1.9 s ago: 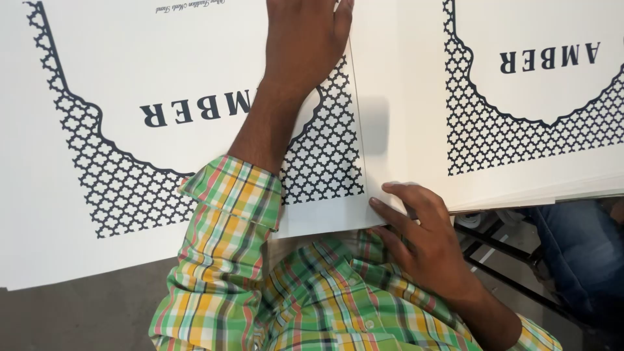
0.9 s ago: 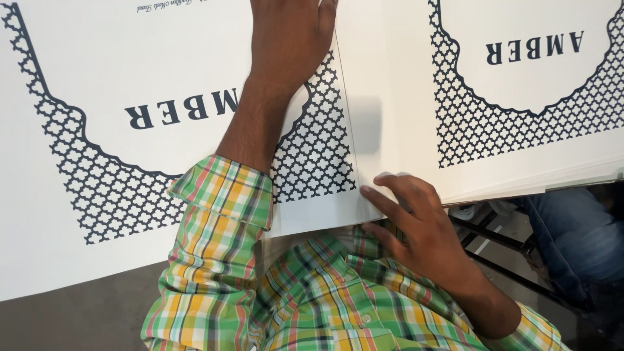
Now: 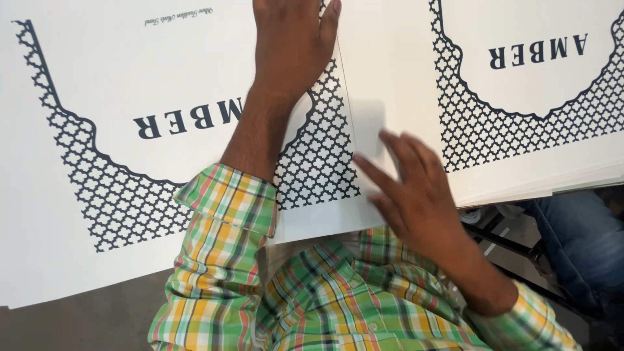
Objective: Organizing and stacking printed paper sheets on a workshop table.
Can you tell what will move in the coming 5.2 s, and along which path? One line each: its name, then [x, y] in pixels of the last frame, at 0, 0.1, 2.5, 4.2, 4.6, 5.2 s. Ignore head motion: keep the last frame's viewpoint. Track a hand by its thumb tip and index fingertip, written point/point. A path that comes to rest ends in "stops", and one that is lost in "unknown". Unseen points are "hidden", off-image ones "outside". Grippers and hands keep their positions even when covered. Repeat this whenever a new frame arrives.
right hand: [369, 197]/[358, 159] [362, 154]/[352, 113] [346, 85]/outside [377, 208]/[375, 160] [371, 198]/[374, 158] [365, 175]/[370, 143]

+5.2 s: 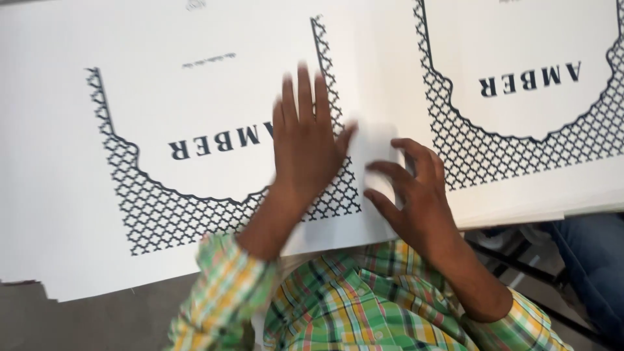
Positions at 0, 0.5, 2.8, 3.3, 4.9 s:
white AMBER printed sheet: hidden hidden hidden [205, 118] [188, 130]
left hand: [353, 123]/[319, 73] [351, 157]/[324, 112] unknown
right hand: [368, 198]/[371, 168] [364, 193]/[367, 153] [360, 262]/[361, 203] [372, 154]/[381, 110] unknown

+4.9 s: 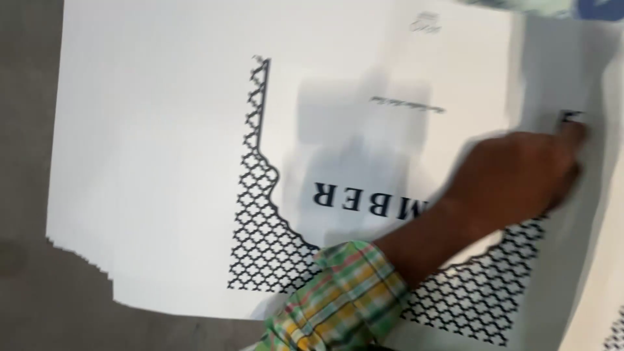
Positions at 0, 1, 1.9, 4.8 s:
white AMBER printed sheet: [336, 171] [369, 187] [386, 203] [386, 203]
left hand: [573, 166]/[569, 138] [565, 152]/[590, 113] [569, 158]/[592, 115] [578, 161]/[545, 145]

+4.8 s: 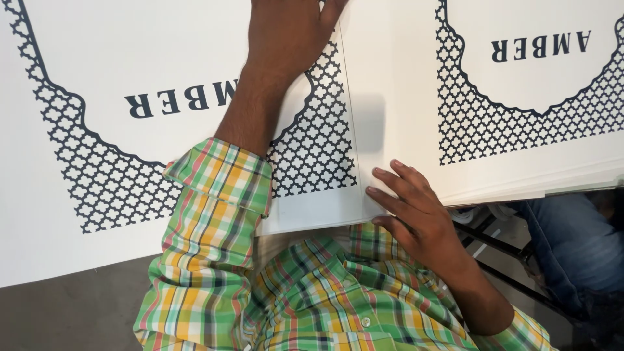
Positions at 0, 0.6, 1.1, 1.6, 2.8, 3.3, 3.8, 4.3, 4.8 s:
right hand: [375, 223]/[370, 192] [369, 216]/[369, 185] [371, 217]/[365, 176] [371, 216]/[366, 175] [376, 183]/[370, 167] outside [299, 34]/outside [346, 245]/[358, 183] [396, 204]/[390, 179]

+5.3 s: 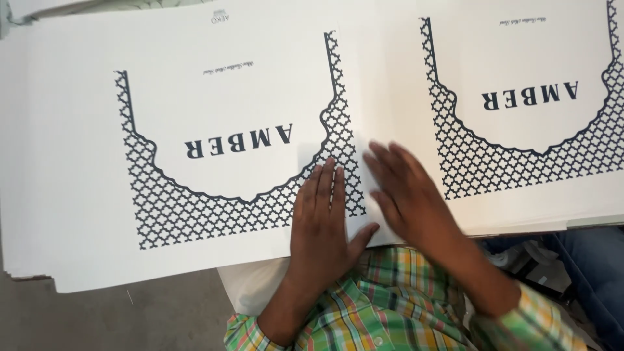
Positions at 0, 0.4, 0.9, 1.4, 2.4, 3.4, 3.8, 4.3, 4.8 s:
white AMBER printed sheet: outside outside outside outside [230, 136] [227, 132] [232, 136] [233, 134] [219, 141]
left hand: [376, 225]/[336, 170] [373, 219]/[334, 166] [270, 54]/[256, 43] outside [228, 275]/[241, 255] [213, 200]/[191, 180] [207, 178]/[188, 158] [335, 97]/[333, 79] [325, 87]/[328, 78]
right hand: [375, 192]/[367, 155] [342, 69]/[340, 36] [347, 64]/[348, 32] [346, 59]/[349, 24] [351, 121]/[365, 81] [330, 137]/[347, 90] stops

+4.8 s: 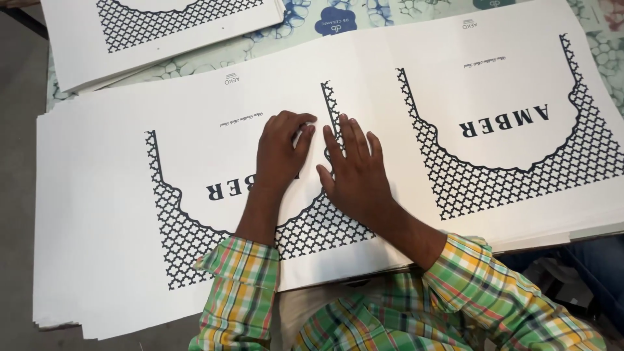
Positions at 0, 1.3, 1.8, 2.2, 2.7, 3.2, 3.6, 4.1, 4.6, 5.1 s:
white AMBER printed sheet: hidden hidden hidden hidden [536, 104] [506, 128] [490, 126] stops
left hand: [311, 128]/[313, 121] [330, 112]/[328, 109] [337, 106]/[336, 95] [340, 112]/[339, 94] [327, 130]/[327, 99] [320, 112]/[317, 91] [334, 121]/[324, 87] [338, 126]/[325, 97] stops

